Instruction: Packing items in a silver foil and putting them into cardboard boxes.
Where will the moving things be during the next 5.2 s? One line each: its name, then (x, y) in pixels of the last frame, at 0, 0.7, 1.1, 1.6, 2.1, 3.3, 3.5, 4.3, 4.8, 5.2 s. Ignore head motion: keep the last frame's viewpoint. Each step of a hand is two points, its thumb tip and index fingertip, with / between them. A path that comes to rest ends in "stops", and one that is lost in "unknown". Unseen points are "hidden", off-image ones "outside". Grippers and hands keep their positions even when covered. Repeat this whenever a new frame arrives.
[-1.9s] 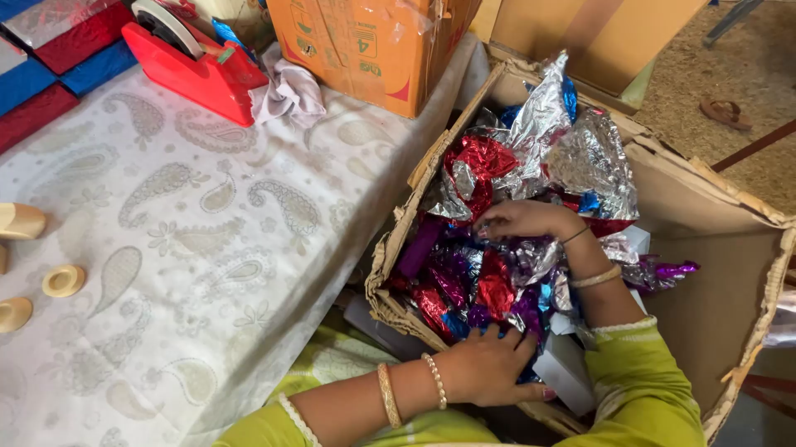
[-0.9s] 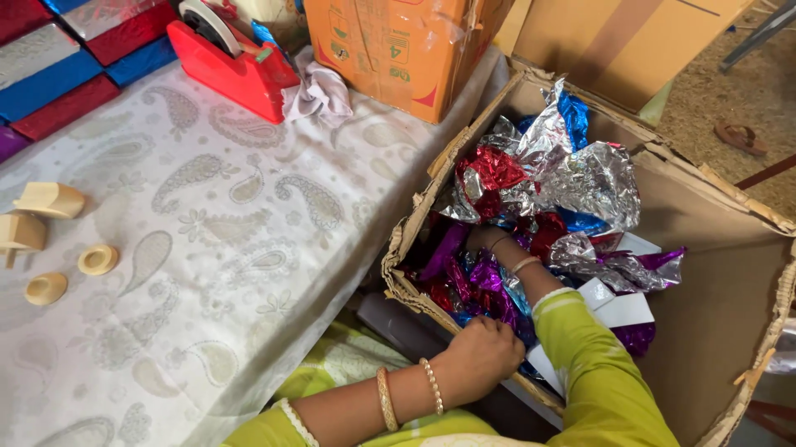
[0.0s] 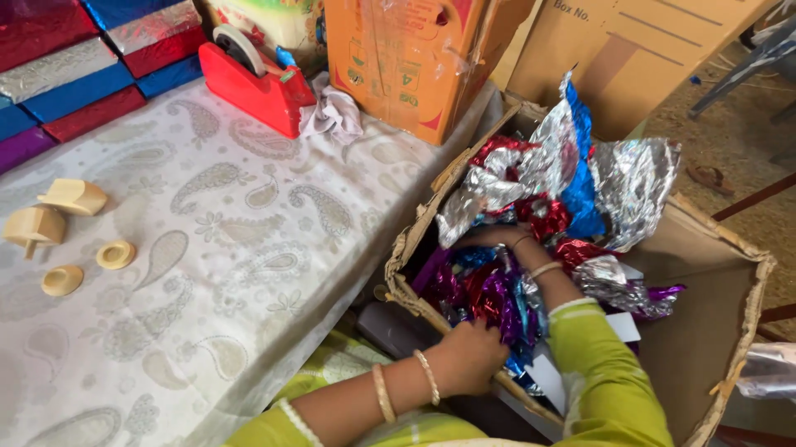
purple foil sheet: (498, 298) (498, 298) (498, 298) (498, 298) (498, 298) (498, 298) (514, 300) (489, 228) (526, 329) (540, 281)
crumpled blue foil piece: (580, 174) (530, 144) (510, 238) (514, 246) (541, 259) (549, 200) (540, 202) (549, 196) stops
silver foil sheet: (632, 186) (576, 226) (555, 213) (599, 216) stops
red and silver foil sheet: (479, 288) (479, 288) (479, 288) (479, 288) (479, 288) (479, 288) (479, 288) (499, 311) (519, 265) (508, 237)
crumpled pink-red foil: (500, 168) (451, 193) (451, 193) (451, 193) (451, 193) (451, 193) (451, 193) (451, 193) (473, 203) (473, 197)
left hand: (491, 385)/(491, 357) (548, 243)/(545, 216) (481, 252)/(504, 222) (474, 221)/(497, 210) (470, 252)/(488, 224) (467, 289)/(455, 279) (440, 348)/(454, 319) (446, 241)/(443, 223) (492, 320)/(489, 309) (484, 309)/(511, 283)
right hand: (466, 256)/(465, 253) (484, 251)/(479, 240) (478, 259)/(483, 243) (518, 290)/(501, 279) (530, 237)/(512, 195) (483, 261)/(477, 218) (487, 239)/(488, 200) (488, 267)/(474, 196) (491, 214)/(484, 190) (489, 208)/(486, 178)

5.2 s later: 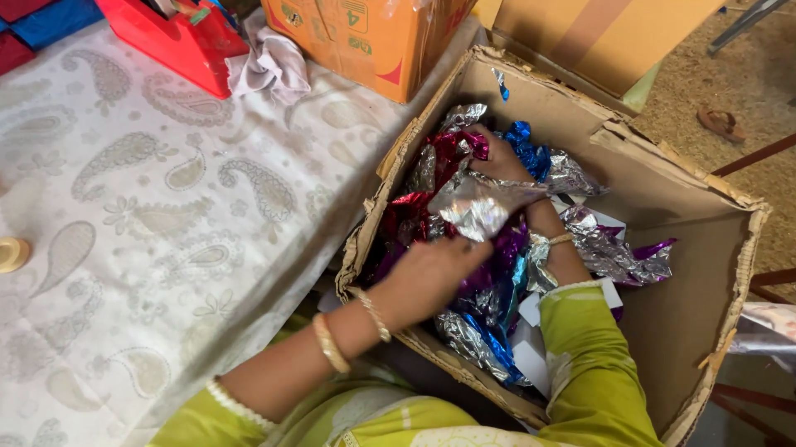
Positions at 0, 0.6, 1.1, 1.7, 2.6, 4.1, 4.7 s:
purple foil sheet: (488, 263) (448, 271) (350, 307) (293, 305) (176, 348) (164, 235) (171, 232)
crumpled blue foil piece: (525, 149) (525, 149) (525, 149) (525, 149) (525, 149) (525, 149) (495, 162)
red and silver foil sheet: (466, 205) (459, 221) (459, 221) (454, 242) (408, 256) (423, 248) (410, 245)
crumpled pink-red foil: (454, 151) (456, 152) (454, 152) (423, 173) stops
left hand: (455, 275)/(483, 248) (379, 272)/(407, 257) (264, 302)/(295, 275) (211, 312)/(239, 270) (183, 320)/(204, 284) (87, 304)/(91, 253) (96, 306)/(98, 262)
right hand: (468, 164)/(465, 130) (463, 167)/(463, 141) (474, 163)/(469, 133) (488, 167)/(492, 102) (415, 251)/(404, 207) (432, 202)/(431, 164) (434, 212)/(428, 162)

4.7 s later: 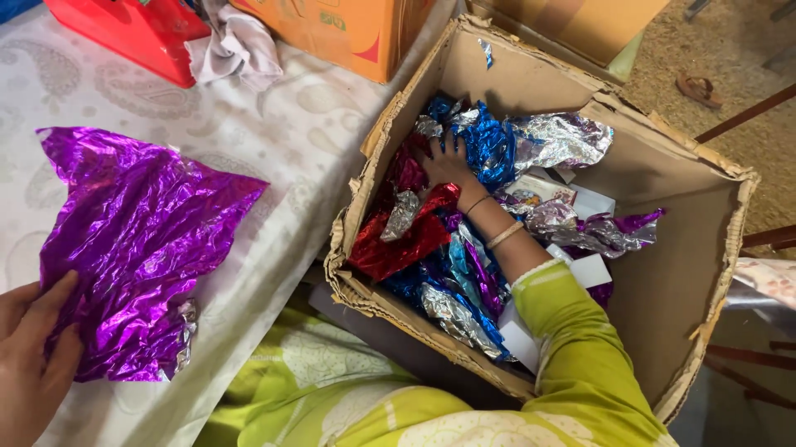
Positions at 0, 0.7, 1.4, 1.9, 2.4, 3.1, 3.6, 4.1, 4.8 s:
purple foil sheet: (143, 248) (155, 242) (188, 238) (53, 258) outside outside (220, 270) (404, 148) (405, 205)
blue foil sheet: hidden hidden hidden hidden hidden hidden (496, 237) (496, 237) (448, 202)
crumpled blue foil piece: (483, 143) (490, 136) (490, 136) (490, 136) (490, 136) (490, 136) (490, 136) (490, 136) (464, 147)
red and silver foil sheet: (400, 233) (406, 245) (398, 259) (405, 259) stops
left hand: (72, 329)/(68, 282) (87, 320)/(79, 271) (107, 321)/(100, 250) (12, 351)/outside outside outside (103, 305)/(113, 255) (412, 213)/(427, 180) (397, 242)/(396, 230)
right hand: (423, 198)/(414, 146) (425, 188)/(446, 176) (412, 263)/(433, 244) (160, 187)/(121, 99) outside outside (486, 21)/(470, 25) (405, 129)/(397, 109) (475, 141)/(482, 122)

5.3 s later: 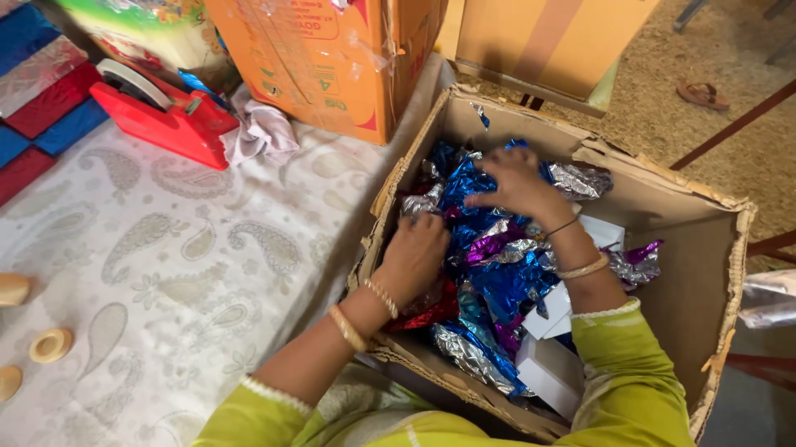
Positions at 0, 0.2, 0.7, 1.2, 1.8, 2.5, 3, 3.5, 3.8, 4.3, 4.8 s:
purple foil sheet: (425, 273) (427, 280) (425, 292) (425, 292) hidden hidden hidden hidden hidden hidden hidden
blue foil sheet: (470, 230) (476, 234) (510, 219) (477, 221) (310, 276) outside outside outside outside outside outside
crumpled blue foil piece: (470, 184) (466, 186) (504, 151) (465, 137) (379, 126) (22, 160) (65, 154) (70, 238) (28, 264) (99, 287) (111, 259)
crumpled pink-red foil: hidden hidden (462, 208) (412, 222) (412, 222) (412, 222) hidden hidden hidden hidden hidden
left hand: (433, 257)/(435, 240) (413, 257)/(411, 247) (460, 234)/(453, 192) (416, 251)/(413, 248) (295, 231)/(295, 210) outside outside outside outside outside outside
right hand: (471, 200)/(478, 169) (472, 192)/(479, 174) (517, 134)/(519, 138) (493, 131)/(497, 121) (399, 151)/(423, 102) (50, 150)/(62, 112) (65, 129)/(74, 105) (40, 195)/(31, 192) outside outside (7, 204)/(22, 214)

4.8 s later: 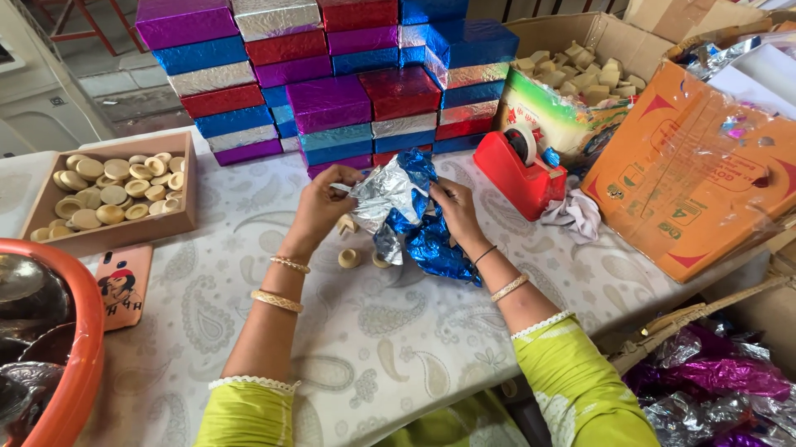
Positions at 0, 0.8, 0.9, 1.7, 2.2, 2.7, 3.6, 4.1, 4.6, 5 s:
blue foil sheet: (393, 199) (380, 198) (380, 192) (335, 175) (325, 173) (416, 302) (379, 266) (368, 263) (361, 260) (410, 306)
crumpled blue foil piece: (442, 248) (447, 239) (443, 246) (453, 213) (461, 202) (461, 214) (467, 202) (471, 203) (476, 213) (477, 210)
left hand: (357, 204)/(361, 177) (368, 184)/(362, 187) (365, 178)/(355, 184) (288, 162)/(284, 167) (263, 170)/(249, 159) (400, 205)/(388, 186) (374, 209)/(367, 200) (353, 200)/(349, 193) (343, 196)/(335, 194) (422, 246)/(432, 229)
right hand: (429, 185)/(423, 193) (445, 172)/(433, 187) (431, 192)/(421, 184) (465, 161)/(464, 180) (479, 155)/(482, 175) (459, 165)/(459, 181) (474, 162)/(474, 155) (488, 155)/(485, 163) (482, 162)/(485, 174) (480, 161)/(482, 173)

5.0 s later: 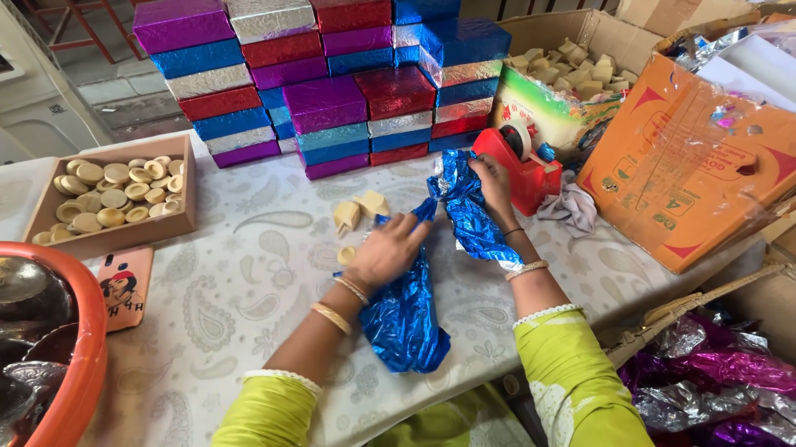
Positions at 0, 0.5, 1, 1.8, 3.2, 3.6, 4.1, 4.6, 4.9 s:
blue foil sheet: (404, 304) (390, 279) (388, 280) (388, 276) (384, 275) (385, 274) (386, 277) (382, 278) (380, 274)
crumpled blue foil piece: (470, 209) (493, 189) (504, 193) (696, 353) (771, 371) (771, 371) (771, 371) (771, 371) hidden
red and silver foil sheet: hidden hidden hidden (630, 423) (665, 422) (741, 402) stops
purple wrapped box: hidden hidden hidden hidden hidden hidden hidden (624, 415) (688, 394)
left hand: (415, 244)/(425, 228) (415, 256)/(411, 220) (420, 265)/(419, 236) stops
right hand: (471, 160)/(473, 172) (513, 147)/(507, 143) (506, 144)/(512, 133) (640, 383)/(656, 363) (649, 403)/(647, 408) outside/(588, 418) (606, 429)/(606, 425) (636, 442)/(628, 400) (734, 415)/(735, 382)

